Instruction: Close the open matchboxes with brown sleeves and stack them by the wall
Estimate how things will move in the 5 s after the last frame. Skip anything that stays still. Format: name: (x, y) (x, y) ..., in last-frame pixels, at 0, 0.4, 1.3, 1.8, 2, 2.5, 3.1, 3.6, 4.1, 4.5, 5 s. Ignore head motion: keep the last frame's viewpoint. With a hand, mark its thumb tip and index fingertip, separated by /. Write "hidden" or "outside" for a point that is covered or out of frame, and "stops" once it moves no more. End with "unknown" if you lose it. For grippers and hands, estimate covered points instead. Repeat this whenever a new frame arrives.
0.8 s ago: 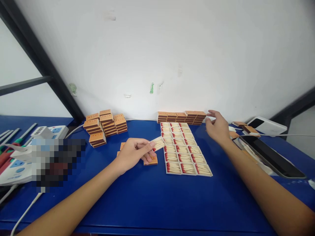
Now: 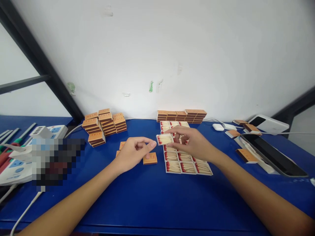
open tray of matches: (165, 139) (196, 125) stops
open tray of matches: hidden hidden hidden (145, 146) (148, 149) (154, 140) (155, 149) (156, 151) (156, 149) (163, 148) (198, 129)
brown matchbox sleeve: (150, 158) (150, 158) (153, 147) (154, 143) (157, 147) (170, 134) (183, 111) (179, 111) (182, 110) stops
left hand: (158, 143)/(155, 149) (152, 166)/(148, 152) (151, 153)/(151, 146) (153, 149)/(151, 142) (157, 153)/(156, 143) (152, 148)/(151, 136) (153, 155)/(152, 145) (154, 158)/(153, 149) (155, 155)/(154, 145) (161, 161)/(159, 140) (132, 157)/(122, 145)
right hand: (170, 143)/(166, 133) (196, 127)/(199, 124) (190, 122)/(192, 124) (166, 139)/(164, 138) (160, 145)/(167, 153) (175, 130)/(180, 138) (185, 110)/(187, 114) (180, 113)/(176, 110) (177, 120)/(175, 122) (164, 143)/(164, 145) (198, 128)/(202, 129)

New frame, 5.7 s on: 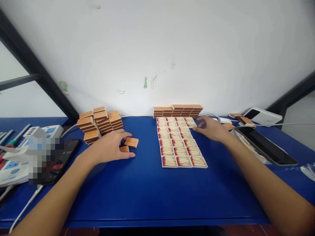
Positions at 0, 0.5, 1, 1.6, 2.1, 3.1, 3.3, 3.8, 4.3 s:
brown matchbox sleeve: (131, 142) (143, 140) (151, 142) (164, 136) (188, 116) (192, 113) (191, 113) (185, 115) (159, 107)
open tray of matches: hidden hidden (141, 144) (151, 140) (146, 141) (151, 120) stops
brown matchbox sleeve: (124, 149) (124, 149) (124, 149) (124, 149) (124, 149) (124, 149) (124, 149) (124, 149) (117, 150)
left hand: (134, 153)/(133, 137) (142, 145)/(140, 140) (152, 148)/(150, 136) (152, 147)/(150, 136) (147, 147)/(145, 138) (150, 122)/(147, 119) (153, 122)/(150, 117) (135, 141)/(126, 134) (128, 157)/(118, 148)
right hand: (193, 127)/(196, 121) (177, 127)/(177, 126) (159, 143)/(159, 143) (166, 134)/(172, 142) (191, 116)/(194, 121) (195, 113)/(197, 118) (194, 114)/(196, 119) (189, 116)/(191, 120) (162, 108)/(164, 110)

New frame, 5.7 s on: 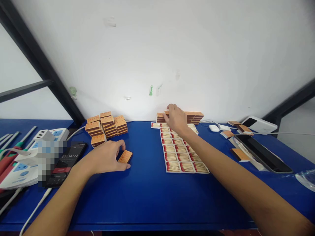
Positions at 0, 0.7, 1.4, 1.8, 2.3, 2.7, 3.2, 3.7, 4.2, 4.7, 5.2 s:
brown matchbox sleeve: (125, 157) (135, 151) (155, 142) (150, 145) (150, 145) (152, 141) (154, 142) (155, 140) (158, 142) (169, 131) (176, 112)
open tray of matches: hidden hidden hidden hidden hidden hidden hidden (147, 142) (149, 144) (148, 139) (151, 150)
left hand: (129, 165)/(122, 154) (133, 155)/(130, 152) (154, 148)/(152, 142) (148, 149)/(148, 143) (149, 150)/(148, 144) (150, 147)/(149, 139) (155, 148)/(152, 138) (153, 146)/(152, 136) (157, 151)/(153, 137) (154, 145)/(149, 133) (153, 155)/(153, 147)
right hand: (165, 114)/(167, 110) (174, 121)/(175, 122) (169, 125)/(165, 118) (169, 121)/(167, 114) (168, 122)/(167, 114) (167, 130)/(166, 135) (157, 141)/(160, 142) (163, 137)/(160, 140) (162, 136)/(162, 144) (170, 128)/(174, 135) (178, 107)/(183, 109)

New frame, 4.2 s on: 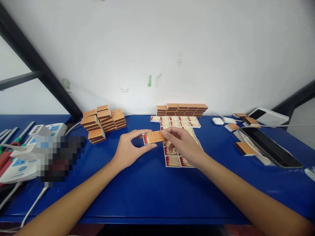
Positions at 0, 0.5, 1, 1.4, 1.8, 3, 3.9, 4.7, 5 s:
brown matchbox sleeve: (157, 136) (168, 125) (176, 105) (162, 106) (161, 106) (161, 106) (163, 105) stops
open tray of matches: (147, 138) (146, 133) (150, 145) (149, 145) (149, 145) (149, 146) (154, 127) (156, 124) (156, 124)
left hand: (156, 145)/(152, 131) (152, 139)/(148, 127) (152, 149)/(152, 141) (151, 150)/(152, 142) (151, 150)/(152, 142) (151, 151)/(152, 143) (154, 131)/(153, 125) (126, 114)/(121, 105) (109, 119)/(106, 102)
right hand: (160, 131)/(161, 138) (169, 121)/(173, 129) (179, 99)/(184, 101) (165, 100)/(168, 99) (163, 108)/(163, 105) (162, 112)/(159, 113) (191, 120)/(189, 122) stops

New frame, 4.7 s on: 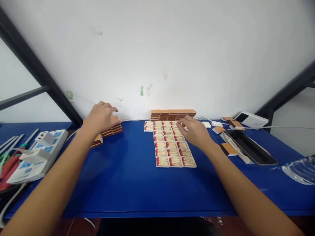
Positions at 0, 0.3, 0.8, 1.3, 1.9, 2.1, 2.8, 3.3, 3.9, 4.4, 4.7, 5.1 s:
brown matchbox sleeve: hidden (101, 114) (103, 116) (131, 143) (136, 138) (143, 146) (146, 148) (144, 144) (148, 143) (146, 139) (148, 141) (155, 137)
brown matchbox: hidden hidden hidden (130, 148) (138, 145) (144, 154) (146, 157) stops
left hand: (121, 120)/(118, 112) (107, 125)/(105, 109) (106, 127)/(102, 117) (129, 159)/(134, 141) (137, 152)/(138, 137) (145, 160)/(147, 143) (144, 148)/(144, 145) (144, 147)/(142, 143) (149, 147)/(147, 141) (145, 142)/(143, 138) (149, 146)/(147, 138) (147, 145)/(144, 136)
right hand: (179, 124)/(178, 126) (180, 124)/(179, 127) (180, 123)/(179, 126) (177, 126)/(177, 128) (172, 130)/(171, 133) (169, 133)/(168, 136) (169, 133)/(169, 137) (164, 136)/(165, 140) (150, 144)/(154, 140) (156, 136)/(157, 136) (154, 137)/(156, 142) (160, 133)/(166, 140)

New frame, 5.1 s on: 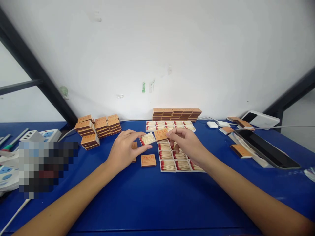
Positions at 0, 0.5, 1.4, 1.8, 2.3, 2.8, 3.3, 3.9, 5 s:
brown matchbox sleeve: (161, 135) (186, 117) (199, 107) stops
open tray of matches: (147, 139) (149, 136) (152, 133) stops
brown matchbox sleeve: (134, 146) (134, 146) (134, 146) (134, 146) (132, 147) (137, 139) (154, 143) (159, 137) (198, 105)
open tray of matches: hidden hidden hidden hidden hidden hidden hidden (147, 142) (140, 140)
left hand: (150, 146)/(146, 135) (150, 139)/(147, 133) (152, 137)/(149, 125) (139, 142)/(134, 139) (137, 148)/(133, 144) (139, 144)/(136, 140) (152, 148)/(153, 140) (153, 148)/(149, 136) (145, 144)/(140, 138)
right hand: (165, 132)/(171, 140) (186, 116)/(188, 121) (200, 105)/(202, 110) (201, 108)/(204, 111) (197, 111)/(198, 113) (178, 119)/(180, 124) (158, 139)/(164, 137) (162, 132)/(165, 141) (195, 108)/(203, 105)

